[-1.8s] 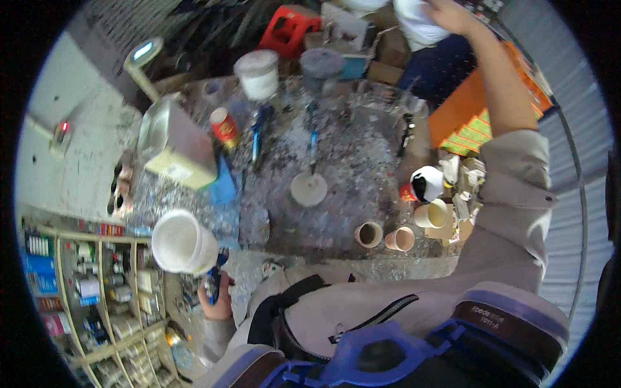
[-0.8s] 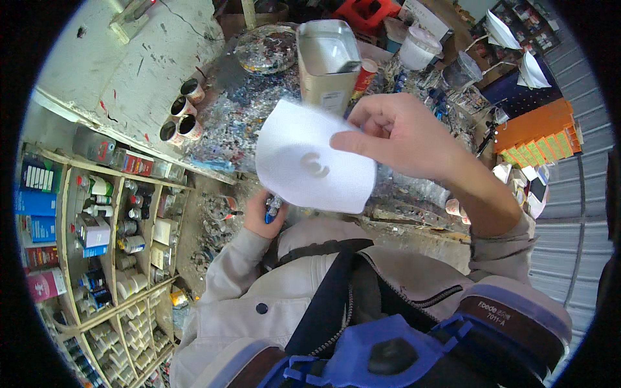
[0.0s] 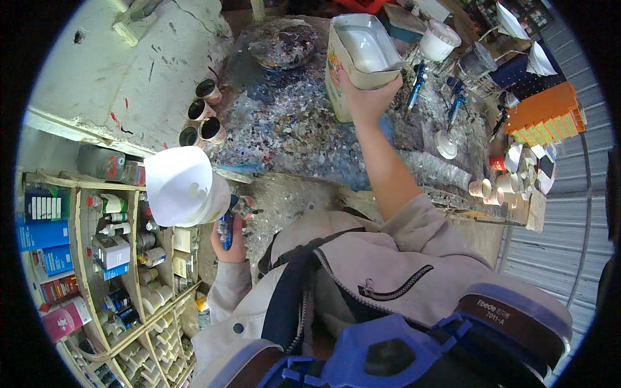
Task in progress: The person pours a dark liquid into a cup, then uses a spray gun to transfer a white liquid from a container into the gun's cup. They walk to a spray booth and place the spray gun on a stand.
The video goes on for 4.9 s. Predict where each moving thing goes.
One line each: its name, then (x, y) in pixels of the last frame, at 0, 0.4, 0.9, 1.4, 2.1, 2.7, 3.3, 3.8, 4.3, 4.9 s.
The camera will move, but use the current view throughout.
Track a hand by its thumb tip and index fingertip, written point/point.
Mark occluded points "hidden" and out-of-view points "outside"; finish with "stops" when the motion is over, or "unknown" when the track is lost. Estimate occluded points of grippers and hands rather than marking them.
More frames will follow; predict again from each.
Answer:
spray gun with white cup and blue handle: (221, 204) (211, 209) (204, 213) (204, 211) (206, 214) (199, 229) (197, 233) (205, 218) (239, 251) (227, 262)
white paper cone strainer: (180, 185) (167, 200) (162, 204) (163, 202) (166, 204) (158, 226) (152, 230) (159, 221) (201, 216) (189, 231)
open rectangular metal tin: (361, 63) (362, 62) (361, 64) (359, 65) (339, 75) (292, 102) (279, 107) stops
flat stirring stick with red label: (392, 68) (395, 74) (400, 77) (403, 79) (396, 84) (357, 96) (339, 89) (329, 88) (316, 90) (254, 82)
left hand: (237, 219)/(234, 216) (232, 226)/(225, 223) (222, 231)/(218, 229) (221, 229)/(215, 225) (223, 229)/(217, 225) (218, 244)/(211, 239) (220, 247)/(216, 245) (225, 233)/(220, 231) (244, 233)/(236, 225) (230, 244)/(224, 238)
right hand: (339, 72)/(396, 64) (345, 72)/(393, 67) (351, 76)/(394, 67) (355, 76)/(397, 66) (344, 91)/(384, 69) (305, 124)/(333, 85) (297, 130)/(315, 87) (320, 124)/(336, 72) (316, 73)/(344, 74) (248, 72)/(260, 58)

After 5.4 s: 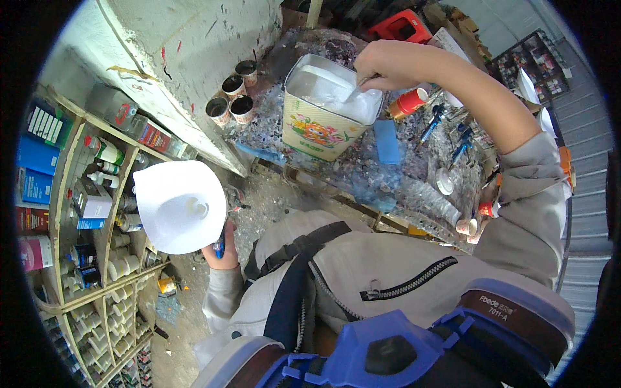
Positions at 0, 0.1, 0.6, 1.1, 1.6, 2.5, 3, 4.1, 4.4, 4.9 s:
spray gun with white cup and blue handle: (219, 244) (221, 247) (215, 236) (218, 253) (227, 247) (236, 244) stops
white paper cone strainer: (181, 206) (181, 208) (166, 245) (169, 269) (179, 261) (187, 258) (190, 260) (183, 254) (183, 250) (185, 255)
flat stirring stick with red label: (353, 91) (364, 99) (312, 83) (331, 86) (324, 97) (342, 106) (305, 78) (318, 79) (355, 101) (303, 83)
left hand: (229, 228)/(219, 219) (230, 229)/(222, 221) (240, 246)/(235, 243) (248, 258)/(243, 257) (253, 254)/(250, 253) (258, 252)/(256, 252) (260, 252)/(258, 252) (255, 252)/(248, 247) stops
right hand: (367, 90)/(365, 87) (374, 94)/(372, 92) (323, 80)/(322, 74) (343, 79)/(342, 76) (331, 90)/(330, 85) (351, 100)/(347, 95) (317, 65)/(314, 60) (327, 68)/(326, 64) (366, 92)/(366, 89) (319, 70)/(315, 65)

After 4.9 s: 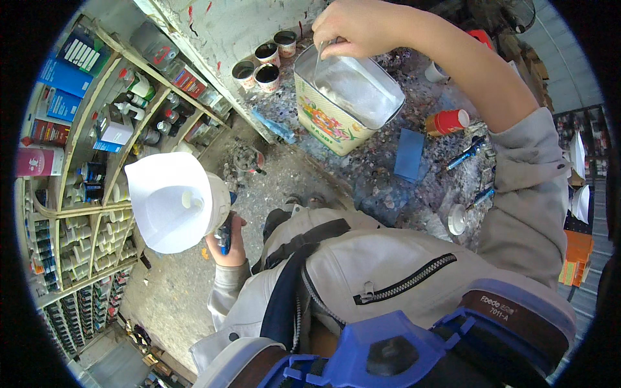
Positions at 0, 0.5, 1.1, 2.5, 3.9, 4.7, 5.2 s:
flat stirring stick with red label: (318, 66) (377, 97) (320, 66) (370, 91) (340, 93) (371, 108) (317, 61)
right hand: (337, 55)/(337, 49) (388, 88)/(391, 84) (341, 54)/(341, 48) (385, 84)/(388, 79) (350, 86)/(353, 81) (386, 97)/(386, 93) (335, 52)/(334, 46)

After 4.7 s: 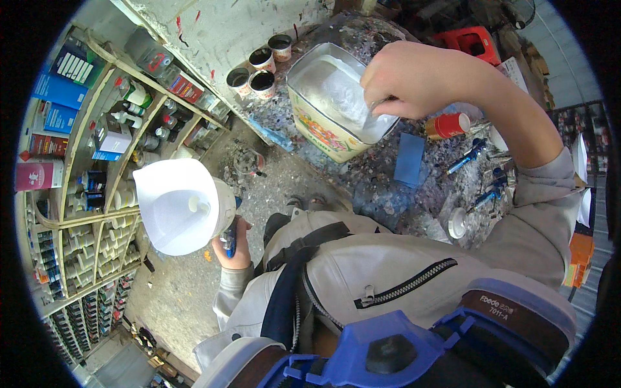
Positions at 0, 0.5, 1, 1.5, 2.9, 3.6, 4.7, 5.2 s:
flat stirring stick with red label: (369, 118) (311, 71) (372, 113) (314, 70) (349, 82) (312, 69) (301, 63) (371, 109)
left hand: (240, 222)/(241, 222) (239, 225)/(235, 221) (243, 221)/(238, 214) (241, 226)/(231, 217) (240, 225)/(240, 225) (241, 226)/(238, 223) (239, 223)/(238, 221) (241, 220)/(234, 212)
right hand: (384, 107)/(384, 102) (330, 61)/(329, 54) (383, 105)/(381, 99) (330, 61)/(330, 54) (362, 78)/(361, 72) (329, 58)/(331, 49) (315, 56)/(312, 49) (383, 102)/(380, 98)

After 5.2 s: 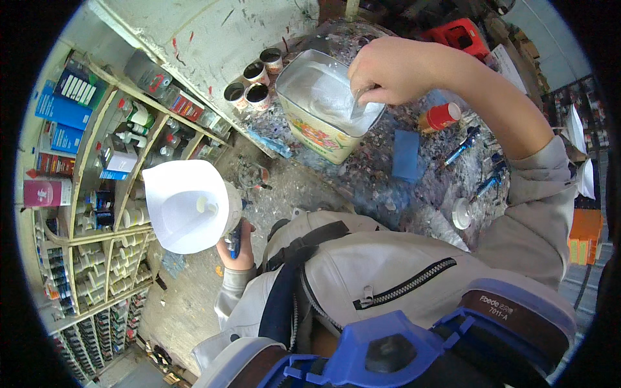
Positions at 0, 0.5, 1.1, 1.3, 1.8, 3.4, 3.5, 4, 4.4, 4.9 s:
spray gun with white cup and blue handle: (234, 208) (230, 186) (210, 176) (211, 169) (222, 158) (225, 167) (226, 167) (233, 171) (247, 163) (248, 166)
white paper cone strainer: (187, 206) (185, 173) (172, 161) (175, 150) (189, 134) (203, 136) (204, 136) (242, 133) (261, 129) (265, 133)
open rectangular metal tin: (326, 107) (326, 107) (326, 107) (326, 107) (326, 107) (330, 108) (330, 108) (326, 105) (321, 106) (306, 106)
flat stirring stick with red label: (357, 107) (319, 84) (320, 80) (333, 76) (372, 115) (377, 137) (379, 137) (375, 138) (369, 144) (354, 148)
left hand: (247, 226)/(240, 219) (240, 207)/(234, 197) (218, 195)/(216, 188) (217, 188)/(215, 183) (225, 178)/(224, 171) (231, 185)/(229, 181) (231, 185)/(229, 180) (243, 179)/(242, 172) (251, 175)/(250, 169) (252, 172)/(251, 167)
right hand: (367, 99)/(365, 96) (331, 72)/(342, 66) (320, 73)/(333, 70) (341, 80)/(352, 76) (387, 103)/(392, 86) (343, 137)/(381, 125) (343, 137)/(381, 126) (339, 137)/(379, 130) (336, 141)/(374, 135) (323, 146)/(357, 137)

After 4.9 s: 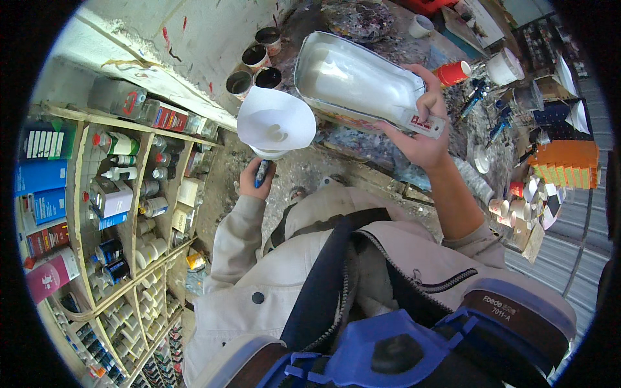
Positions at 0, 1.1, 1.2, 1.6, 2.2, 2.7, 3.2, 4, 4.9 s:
spray gun with white cup and blue handle: (266, 161) (259, 174) (259, 174) (261, 174) (262, 171) stops
white paper cone strainer: (276, 121) (276, 134) (277, 134) (280, 134) (281, 132) stops
open rectangular metal tin: (357, 83) (331, 91) (329, 91) (324, 94) (318, 97) (313, 100) (311, 102) (307, 107) (303, 109)
flat stirring stick with red label: (415, 121) (394, 130) (392, 130) (389, 132) (385, 134) (380, 136) (377, 138) (370, 144) (365, 147)
right hand: (378, 123)/(419, 110) (360, 134)/(398, 119) (359, 135)/(396, 120) (354, 136)/(390, 119) (351, 138)/(385, 121) (346, 142)/(381, 125) (344, 144)/(378, 129) (340, 147)/(372, 135) (335, 150)/(368, 136)

